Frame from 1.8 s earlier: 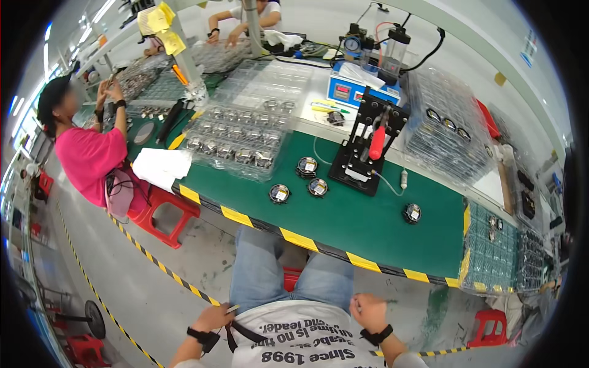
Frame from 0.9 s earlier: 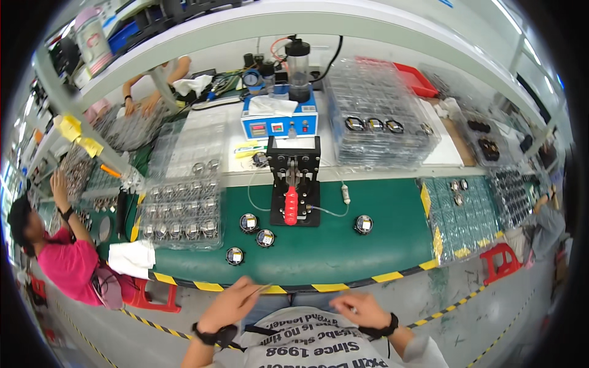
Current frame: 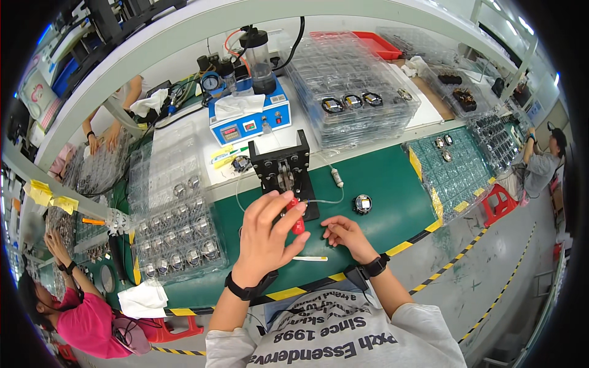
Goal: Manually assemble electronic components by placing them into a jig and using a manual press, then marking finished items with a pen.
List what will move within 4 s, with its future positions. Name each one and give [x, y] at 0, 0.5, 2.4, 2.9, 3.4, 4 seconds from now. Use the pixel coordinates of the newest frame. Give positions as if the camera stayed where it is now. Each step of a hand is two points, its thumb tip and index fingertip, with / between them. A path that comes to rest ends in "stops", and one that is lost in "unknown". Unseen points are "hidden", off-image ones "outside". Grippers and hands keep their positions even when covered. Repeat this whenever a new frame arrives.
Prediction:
red-handled press lever: [296, 217] [296, 217] [296, 217] [296, 217] [296, 217] [289, 183]
left hand: [302, 230]/[302, 208] [303, 230]/[307, 204] [311, 236]/[303, 201] [312, 236]/[304, 201] [312, 237]/[307, 206] [307, 189]/[293, 168]

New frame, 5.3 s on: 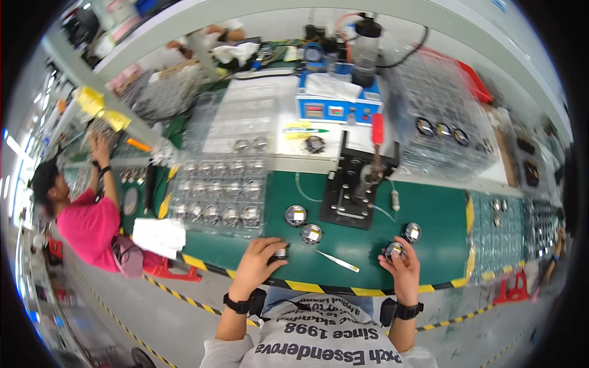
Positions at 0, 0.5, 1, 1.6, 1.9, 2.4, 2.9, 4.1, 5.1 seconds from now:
red-handled press lever: [377, 129] [377, 129] [377, 129] [377, 129] [382, 114] [396, 223] [378, 229] [365, 214] [365, 214]
round black watch module: [394, 250] [390, 258] [400, 256] [410, 269] [414, 268] [420, 259] [414, 263] [421, 232] [415, 227]
round black watch module: [279, 252] [335, 213] hidden hidden hidden hidden hidden hidden hidden
left hand: [286, 261]/[286, 243] [346, 223]/[330, 195] [349, 221]/[331, 190] [340, 181]/[329, 160] [392, 114]/[371, 97] [422, 209]/[402, 216] [405, 240]/[398, 237] outside outside
right hand: [395, 253]/[396, 240] [393, 257]/[392, 245] [401, 256]/[399, 241] [412, 265]/[414, 257] [416, 263]/[418, 254] [421, 257]/[425, 246] [417, 262]/[422, 254] [414, 241]/[427, 223] [405, 237]/[417, 217]

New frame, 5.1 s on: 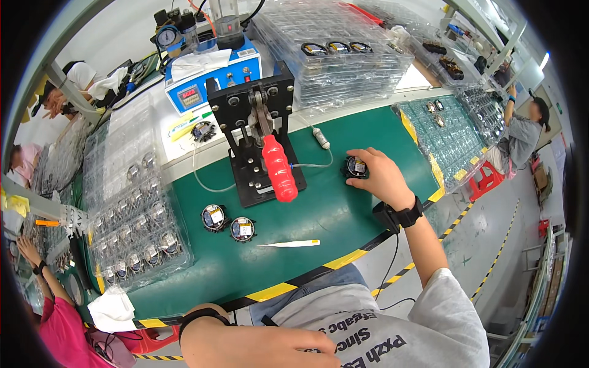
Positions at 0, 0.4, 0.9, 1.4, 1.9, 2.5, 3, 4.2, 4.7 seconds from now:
left hand: outside outside outside/[382, 367] outside/[392, 363] outside outside outside outside [232, 366]/[246, 360]
right hand: [352, 183]/[353, 155] [355, 185]/[353, 157] [348, 184]/[350, 159] [356, 185]/[354, 161] [354, 186]/[355, 161] [357, 185]/[354, 156] [362, 185]/[356, 157] [343, 216]/[330, 180] [309, 265]/[292, 242]

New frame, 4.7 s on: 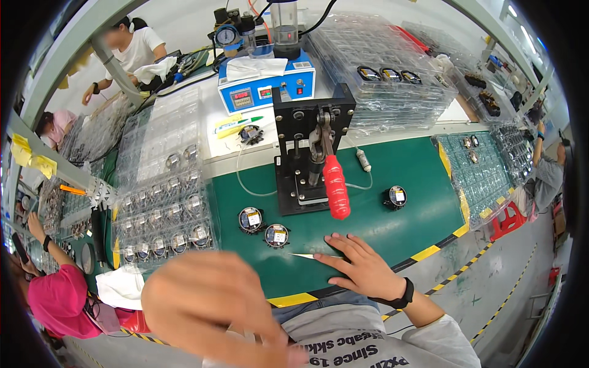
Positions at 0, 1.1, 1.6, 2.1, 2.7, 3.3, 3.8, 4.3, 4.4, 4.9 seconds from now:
red-handled press lever: [336, 187] [336, 187] [336, 187] [336, 187] [331, 205] [310, 63] stops
round black watch module: hidden hidden hidden hidden hidden [315, 191] [334, 204] [370, 231] [370, 234] [370, 237]
round black watch module: [276, 236] [276, 236] [276, 236] [276, 236] [276, 236] [276, 236] [276, 237] [295, 195] hidden hidden
left hand: [253, 367]/[270, 361] [326, 206]/[333, 162] [346, 214]/[351, 173] [346, 215]/[351, 169] [347, 213]/[343, 172] [268, 141]/[255, 120] [272, 251]/[279, 226] [304, 203]/[291, 184] [305, 203]/[291, 184] [307, 208]/[291, 180]

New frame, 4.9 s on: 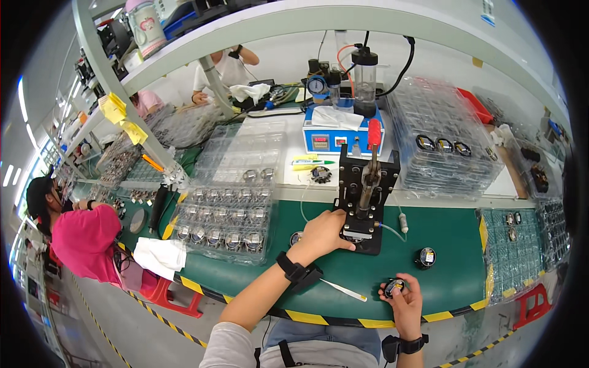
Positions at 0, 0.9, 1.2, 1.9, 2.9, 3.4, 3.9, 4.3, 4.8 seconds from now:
red-handled press lever: [375, 133] [377, 126] [398, 194] [367, 230] [370, 222] stops
round black watch module: [395, 288] [397, 289] [400, 289] [439, 246] hidden hidden hidden [424, 260] [424, 260]
left hand: [351, 248]/[346, 221] [385, 119]/[380, 115] [420, 181]/[401, 199] [383, 241]/[378, 241] unknown
right hand: [396, 288]/[398, 273] [402, 284]/[404, 272] [406, 285]/[407, 275] [428, 255]/[441, 233] [362, 280]/[358, 229] [290, 287]/[255, 266] [186, 293]/[127, 268] [141, 318]/[99, 291] [181, 285]/[156, 289]

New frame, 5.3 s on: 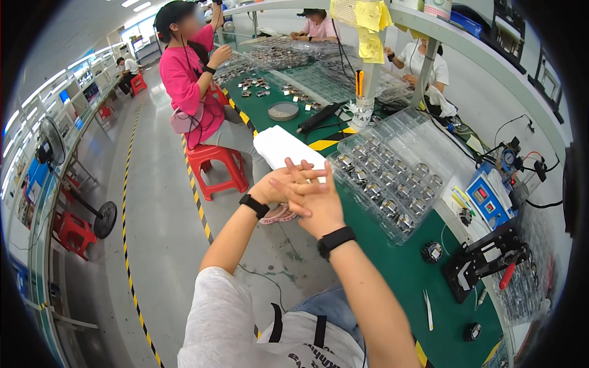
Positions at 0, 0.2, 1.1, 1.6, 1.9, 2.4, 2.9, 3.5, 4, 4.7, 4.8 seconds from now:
metal tweezers: [429, 311] [429, 311] [429, 311] [429, 311] [429, 311] [429, 311] [429, 311] [429, 311] [429, 311] [429, 311] [432, 293]
left hand: [309, 211]/[324, 188] [304, 213]/[321, 193] [206, 191]/[197, 164] [213, 191]/[202, 165] [215, 196]/[204, 167] [235, 212]/[231, 191] [176, 156]/[173, 157] [183, 92]/[177, 66] [382, 128]/[383, 115] [423, 256]/[437, 238] [423, 257]/[439, 242]
right hand: [299, 201]/[271, 183] [303, 209]/[281, 188] [321, 221]/[311, 202] [318, 222]/[307, 203] unknown

